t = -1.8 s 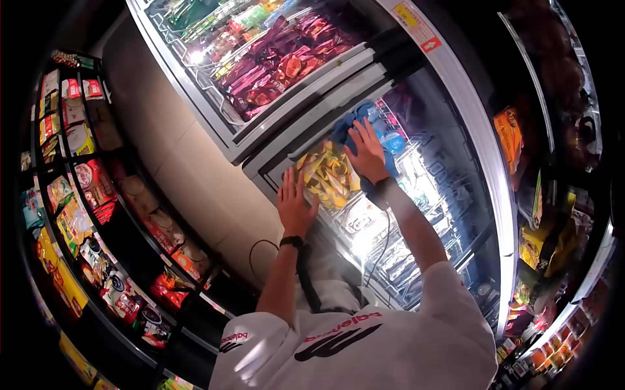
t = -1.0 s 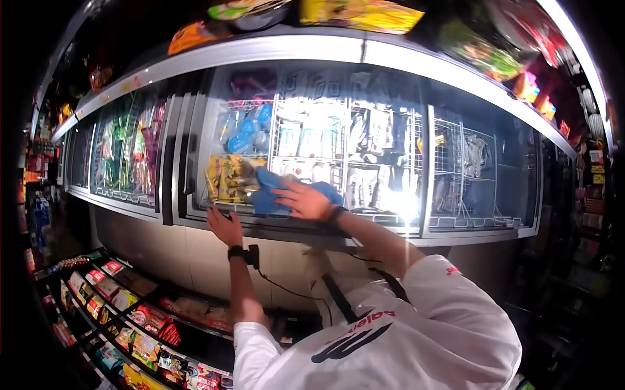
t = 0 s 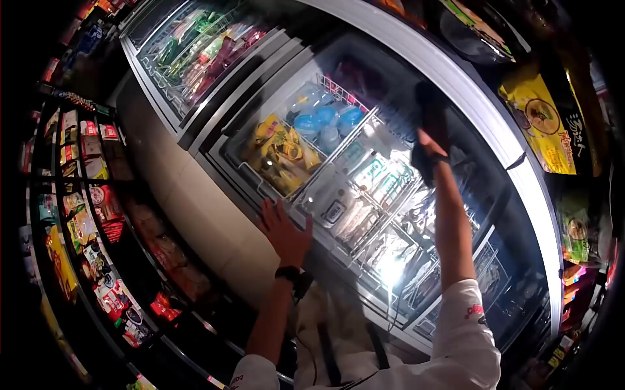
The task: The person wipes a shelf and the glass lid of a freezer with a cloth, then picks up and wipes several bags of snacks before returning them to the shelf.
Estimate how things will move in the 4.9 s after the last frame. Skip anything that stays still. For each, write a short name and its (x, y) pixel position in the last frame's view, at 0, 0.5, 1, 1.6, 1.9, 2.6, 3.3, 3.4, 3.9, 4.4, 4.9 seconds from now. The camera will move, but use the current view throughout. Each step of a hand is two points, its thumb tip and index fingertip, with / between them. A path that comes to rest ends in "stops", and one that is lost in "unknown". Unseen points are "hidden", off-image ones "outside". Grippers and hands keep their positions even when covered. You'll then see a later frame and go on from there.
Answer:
blue cloth: (426, 136) (335, 232) (401, 330) (472, 333) (492, 336) (516, 310) (475, 335) (492, 331) (511, 297) (440, 334) (478, 282)
left hand: (308, 216)/(278, 200) (303, 218)/(282, 208) (301, 214)/(282, 203) (390, 281)/(380, 260) (450, 316)/(449, 306) (451, 318)/(456, 307) (452, 320)/(456, 310) (452, 319)/(454, 310) (452, 324)/(450, 312) (395, 306)/(392, 304) (392, 306)/(389, 304)
right hand: (420, 122)/(423, 108) (332, 260)/(325, 245) (404, 330)/(408, 323) (470, 328)/(489, 324) (494, 335)/(506, 326) (525, 301)/(530, 301) (472, 348)/(476, 341) (489, 338)/(495, 330) (493, 300)/(509, 294) (420, 355)/(434, 344) (462, 292)/(479, 282)

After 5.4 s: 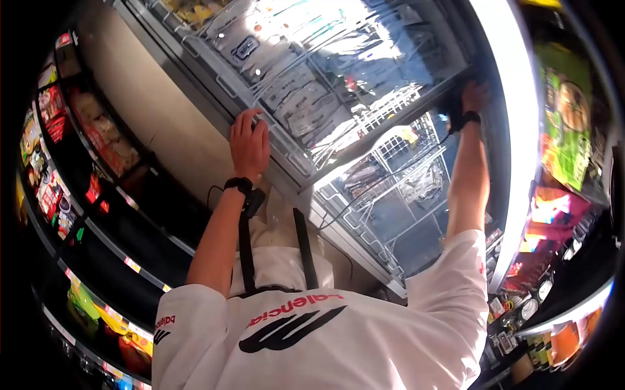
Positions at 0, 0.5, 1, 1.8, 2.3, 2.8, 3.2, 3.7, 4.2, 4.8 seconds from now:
blue cloth: (457, 105) (425, 109) (361, 188) (375, 200) (428, 285) (453, 270) (463, 241) (476, 188) (471, 134) (441, 124)
left hand: (266, 127)/(265, 125) (270, 132)/(269, 132) (273, 139)/(271, 135) (314, 168)/(300, 160) (356, 205)/(338, 199) (357, 211)/(344, 207) (355, 213)/(347, 209) (364, 219)/(355, 207) (365, 223)/(353, 203) (370, 225)/(360, 210)
right hand: (470, 80)/(484, 81) (431, 98)/(444, 102) (331, 198)/(358, 193) (348, 217)/(365, 208) (418, 284)/(431, 285) (440, 272)/(453, 268) (474, 231)/(480, 230) (490, 179)/(492, 181) (486, 122)/(493, 125) (435, 118)/(444, 106)

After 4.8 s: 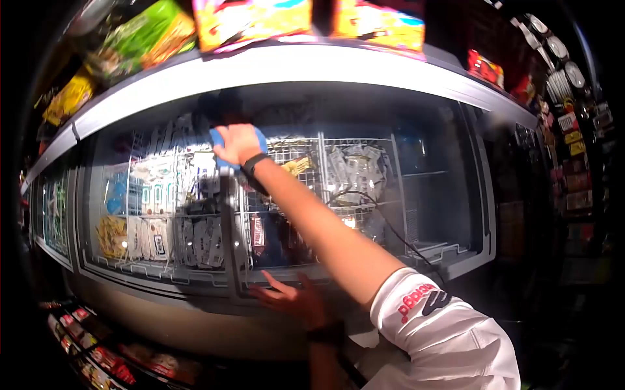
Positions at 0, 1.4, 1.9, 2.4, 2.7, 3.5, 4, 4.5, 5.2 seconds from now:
blue cloth: (234, 144) (371, 229) (425, 273) (463, 382) (462, 297) (397, 186) hidden hidden hidden
left hand: (298, 272)/(263, 273) (297, 300)/(271, 292) (255, 297)/(245, 289) (261, 302)/(248, 289) (284, 293)/(277, 285) (399, 221)/(390, 186) (387, 153)/(374, 133) (379, 136)/(363, 120) (376, 117)/(358, 106)
right hand: (215, 152)/(219, 135) (396, 248)/(386, 214) (456, 277)/(442, 268) (482, 375)/(481, 365) (489, 302)/(476, 299) (408, 220)/(411, 185) (390, 157)/(389, 140) (403, 132)/(407, 113) (385, 105)/(394, 85)

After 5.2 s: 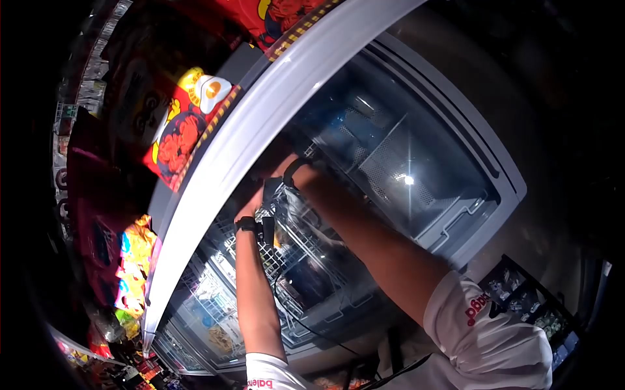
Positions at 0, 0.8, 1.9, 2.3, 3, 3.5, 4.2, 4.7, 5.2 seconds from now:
blue cloth: hidden (345, 281) (457, 237) (444, 229) (370, 111) (377, 109) (386, 106) (463, 235) (311, 319)
left hand: (263, 173)/(251, 169) (310, 320)/(304, 309) (436, 262)/(423, 243) (450, 255)/(432, 239) (360, 121)/(347, 106) (333, 91)/(319, 82) (388, 109)/(370, 86) (455, 261)/(447, 233) (337, 333)/(304, 327)
right hand: (252, 168)/(238, 142) (417, 276)/(401, 260) (491, 218)/(486, 197) (446, 254)/(430, 239) (380, 122)/(360, 101) (344, 55)/(337, 46) (405, 121)/(392, 90) (464, 262)/(456, 234) (333, 321)/(306, 321)

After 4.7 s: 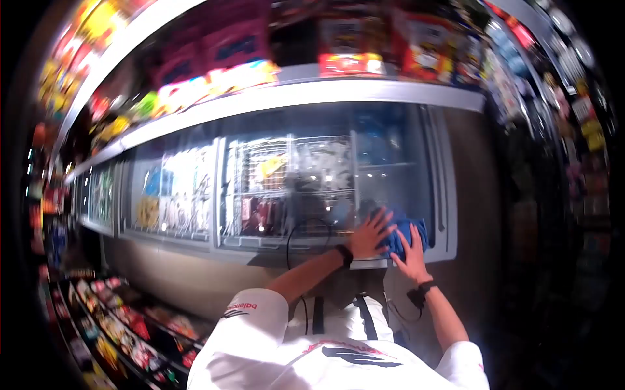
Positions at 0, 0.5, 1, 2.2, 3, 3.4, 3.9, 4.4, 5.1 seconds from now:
blue cloth: (402, 234) (270, 220) (235, 160) (228, 225) (172, 216) (166, 173) (165, 174) (163, 229) (164, 224)
left hand: (387, 248)/(395, 224) (278, 244)/(259, 223) (242, 177)/(225, 158) unknown
right hand: (392, 254)/(399, 231) (282, 233)/(266, 218) (242, 172)/(231, 156) (232, 237)/(226, 219) (170, 231)/(168, 215) (164, 185)/(162, 169) (161, 186)/(162, 169) (159, 243)/(161, 228) (161, 238)/(161, 224)

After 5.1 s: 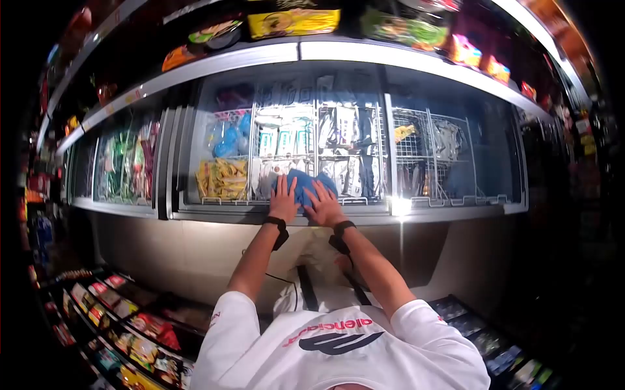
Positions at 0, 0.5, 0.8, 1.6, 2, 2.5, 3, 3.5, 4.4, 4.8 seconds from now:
blue cloth: (308, 188) (299, 102) (297, 95) (367, 195) (403, 203) (388, 130) (384, 100) (401, 166) (439, 204) (426, 151)
left hand: (300, 206)/(294, 179) (296, 115)/(289, 93) (297, 102)/(288, 92) (359, 210)/(357, 187) (391, 220)/(395, 196) (381, 138)/(384, 118) (377, 96)/(372, 90) (382, 174)/(385, 154) (431, 216)/(428, 194) (419, 161)/(417, 134)
right hand: (306, 207)/(306, 188) (297, 113)/(299, 98) (296, 98)/(303, 90) (374, 211)/(373, 191) (406, 214)/(404, 198) (398, 144)/(396, 122) (388, 99)/(390, 95) (406, 183)/(401, 159) (442, 220)/(444, 200) (430, 166)/(432, 142)

